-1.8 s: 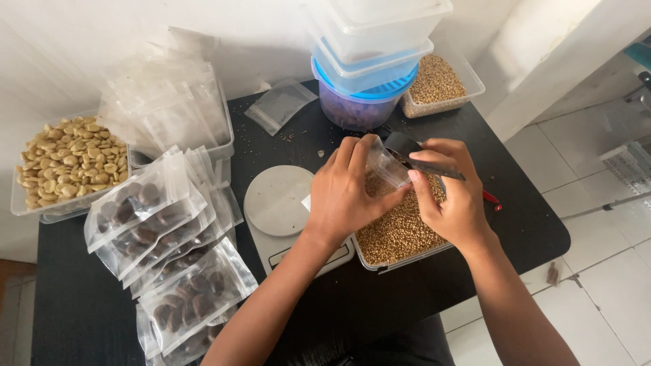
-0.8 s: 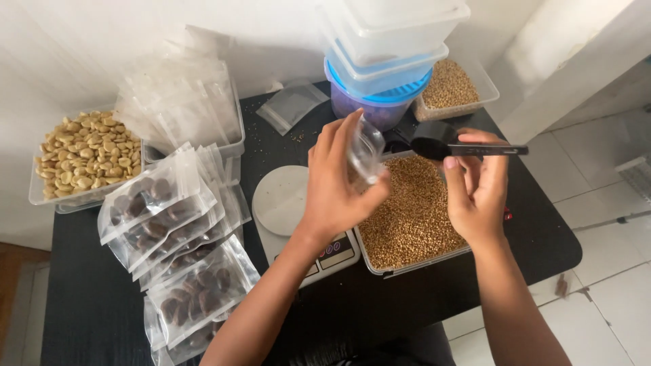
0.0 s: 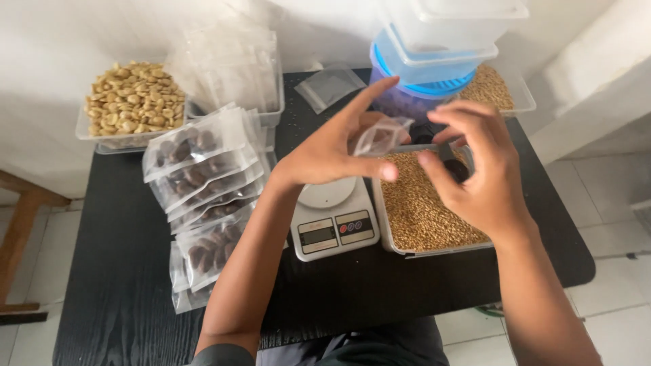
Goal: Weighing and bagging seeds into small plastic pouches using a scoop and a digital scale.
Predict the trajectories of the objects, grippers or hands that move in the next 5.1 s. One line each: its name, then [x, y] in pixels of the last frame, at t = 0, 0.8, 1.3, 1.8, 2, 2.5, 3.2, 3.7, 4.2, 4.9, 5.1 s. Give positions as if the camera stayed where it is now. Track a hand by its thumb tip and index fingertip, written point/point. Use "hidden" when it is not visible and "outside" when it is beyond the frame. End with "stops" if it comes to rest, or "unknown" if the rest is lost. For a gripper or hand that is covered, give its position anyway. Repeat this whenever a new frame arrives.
clear zip pouch of small seeds: [376, 142] [325, 164] [317, 174] [319, 176] [318, 173] [318, 169] [318, 166] [349, 166] [413, 147] [409, 158] [410, 163]
black measuring scoop: [455, 167] [455, 167] [455, 167] [455, 167] [455, 167] [455, 167] [455, 167] [455, 167] [455, 167] [445, 164] [439, 162]
left hand: [394, 167]/[396, 76] [314, 160]/[319, 163] [290, 198]/[309, 190] [296, 198]/[316, 189] [304, 202]/[323, 190] [307, 205]/[328, 188] [315, 224]/[364, 188] [332, 190]/[367, 145] [427, 186]/[431, 104] [443, 179]/[410, 130] [446, 186]/[413, 134]
right hand: [422, 152]/[430, 119] [347, 156]/[349, 164] [346, 200]/[344, 202] [356, 224]/[353, 201] [359, 222]/[356, 199] [355, 217]/[356, 200] [355, 205]/[360, 201] [431, 167]/[433, 172] [450, 144]/[442, 133] [456, 152]/[453, 150] [446, 162]/[444, 159]

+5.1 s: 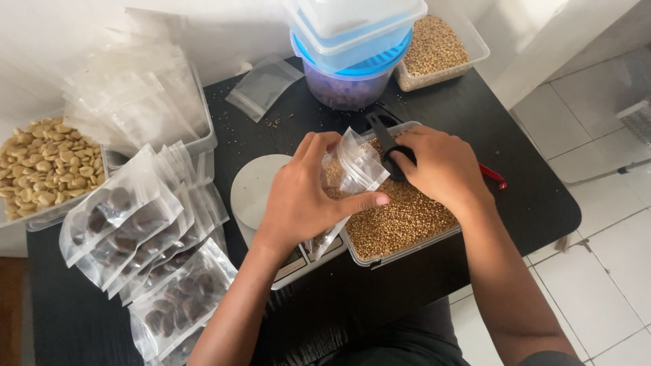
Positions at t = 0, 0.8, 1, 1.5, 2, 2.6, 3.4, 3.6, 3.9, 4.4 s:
clear zip pouch of small seeds: [344, 181] [337, 194] [337, 197] [336, 191] [346, 202] [362, 198] [365, 195] [367, 193] [371, 189] [368, 181]
black measuring scoop: [393, 150] [418, 148] [406, 167] [403, 165] [407, 159] [407, 160] [404, 162] [403, 161] [405, 156] [404, 155]
left hand: [384, 202]/[343, 143] [378, 202]/[337, 145] [379, 206]/[334, 152] [368, 206]/[336, 154] [370, 229]/[349, 171] [378, 230]/[361, 162] [382, 228]/[364, 161] [383, 224]/[365, 158] [387, 221]/[367, 155] [389, 208]/[362, 146]
right hand: [395, 154]/[394, 149] [423, 161]/[421, 149] [406, 178]/[410, 178] [399, 175]/[403, 177] [411, 163]/[411, 168] [411, 164]/[406, 161] [405, 173]/[402, 164] [404, 173]/[401, 163] [406, 170]/[405, 158] [400, 166]/[398, 148]

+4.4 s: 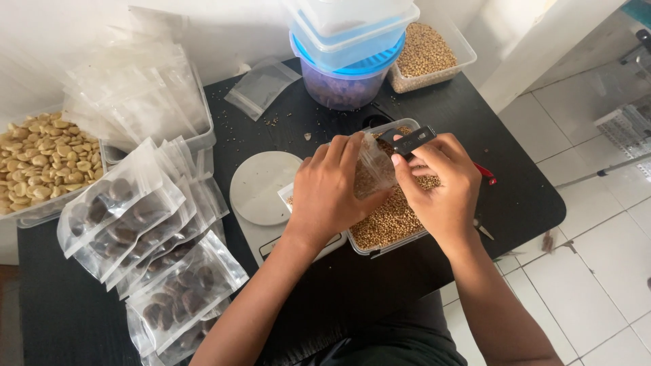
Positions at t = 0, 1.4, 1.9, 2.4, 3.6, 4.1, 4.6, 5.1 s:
clear zip pouch of small seeds: [366, 171] [345, 161] [325, 162] [219, 179] [261, 163] [265, 170] [220, 191] [220, 191]
black measuring scoop: [401, 145] [387, 141] [384, 123] [366, 136] hidden [341, 125] [341, 125] [361, 140]
left hand: [386, 197]/[360, 137] [381, 172]/[342, 117] [373, 162]/[328, 105] [286, 143]/[278, 87] [309, 158]/[251, 123] [308, 160]/[261, 128] [277, 138]/[239, 122] [290, 155]/[252, 141]
right hand: [398, 153]/[396, 135] [382, 155]/[388, 124] [380, 146]/[393, 108] [363, 149]/[370, 113] [309, 187]/[307, 160] [310, 183]/[308, 158] [322, 176]/[321, 154] [319, 178]/[316, 157]

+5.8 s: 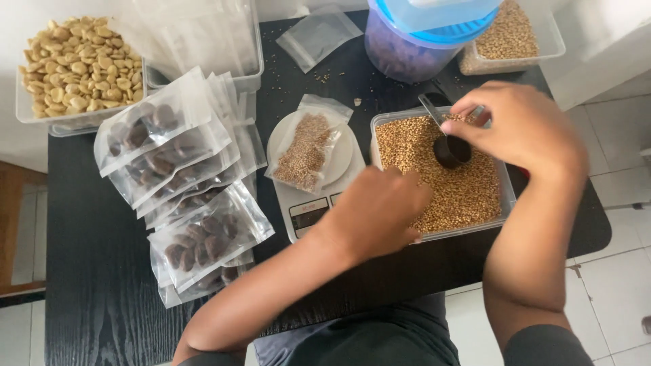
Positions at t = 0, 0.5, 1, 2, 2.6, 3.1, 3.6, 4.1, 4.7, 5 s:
clear zip pouch of small seeds: [308, 145] [308, 145] [303, 126] [318, 124] [399, 103] [405, 119] [394, 126] [407, 128] [420, 139] [407, 144]
left hand: [418, 237]/[409, 203] [426, 235]/[411, 207] [342, 144]/[320, 126] [323, 145]/[305, 87] [409, 146]/[376, 64] [416, 138]/[390, 91] [416, 162]/[419, 103] [409, 185]/[394, 160] [408, 201]/[418, 154] [414, 180]/[416, 161]
right hand: [442, 127]/[453, 120] [413, 156]/[407, 129] [400, 148]/[396, 117] [404, 149]/[402, 118] [481, 106]/[438, 91] [408, 146]/[409, 132] [415, 123]/[421, 120] [429, 111]/[415, 117] [443, 125]/[426, 133] [417, 157]/[407, 143]

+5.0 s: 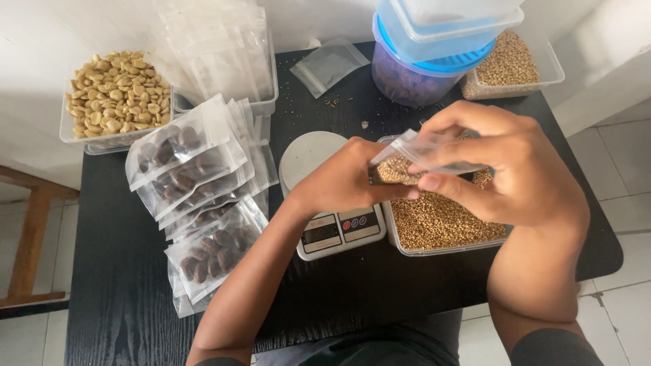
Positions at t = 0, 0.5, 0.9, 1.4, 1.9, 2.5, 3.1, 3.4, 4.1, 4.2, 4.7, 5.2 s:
clear zip pouch of small seeds: [402, 165] [389, 181] [388, 171] [411, 157] [411, 162] [411, 169] [404, 179] [407, 181] [416, 182] [416, 183] [421, 188] [421, 184]
black measuring scoop: [453, 168] [453, 168] [453, 168] [453, 168] [456, 161] [473, 161] [471, 176] stops
left hand: [418, 199]/[421, 181] [391, 175]/[411, 191] [385, 156]/[430, 141] [436, 206]/[416, 129] [434, 203]/[416, 130] [435, 198]/[410, 149] [432, 214]/[408, 152] [422, 213]/[412, 151] [431, 213]/[424, 149] [429, 213]/[424, 149] [432, 215]/[428, 155] [430, 216]/[429, 154]
right hand: [420, 177]/[411, 165] [413, 189]/[403, 180] [423, 163]/[423, 159] [472, 133]/[466, 131] [446, 159]/[447, 132] [468, 180]/[478, 177] [476, 167]/[472, 171] [496, 158]/[490, 170] [504, 160]/[496, 169] [501, 161]/[493, 169] [494, 168]/[488, 175] [483, 166]/[484, 172]

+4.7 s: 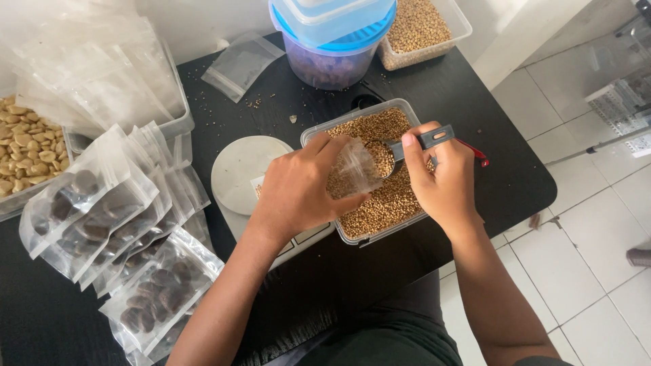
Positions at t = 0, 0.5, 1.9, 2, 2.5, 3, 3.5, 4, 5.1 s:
clear zip pouch of small seeds: [348, 173] [346, 170] [342, 154] [342, 153] [334, 145] [307, 148] [289, 137] [290, 168] [290, 168]
black measuring scoop: [394, 151] [389, 149] [381, 137] [380, 137] [366, 131] [337, 125] [396, 114] [380, 148] [348, 177]
left hand: [365, 198]/[346, 138] [362, 199]/[346, 137] [363, 180]/[335, 120] [362, 177]/[334, 117] [359, 168]/[320, 113] [346, 150]/[288, 111] [328, 147]/[261, 107] [320, 160]/[254, 118] [293, 140]/[284, 133]
right hand: [408, 138]/[407, 145] [397, 138]/[401, 144] [383, 152]/[385, 151] [384, 151]/[385, 150] [374, 149]/[373, 145] [356, 140]/[351, 134] [409, 143]/[408, 130] [391, 155]/[392, 132] [304, 140]/[306, 125]

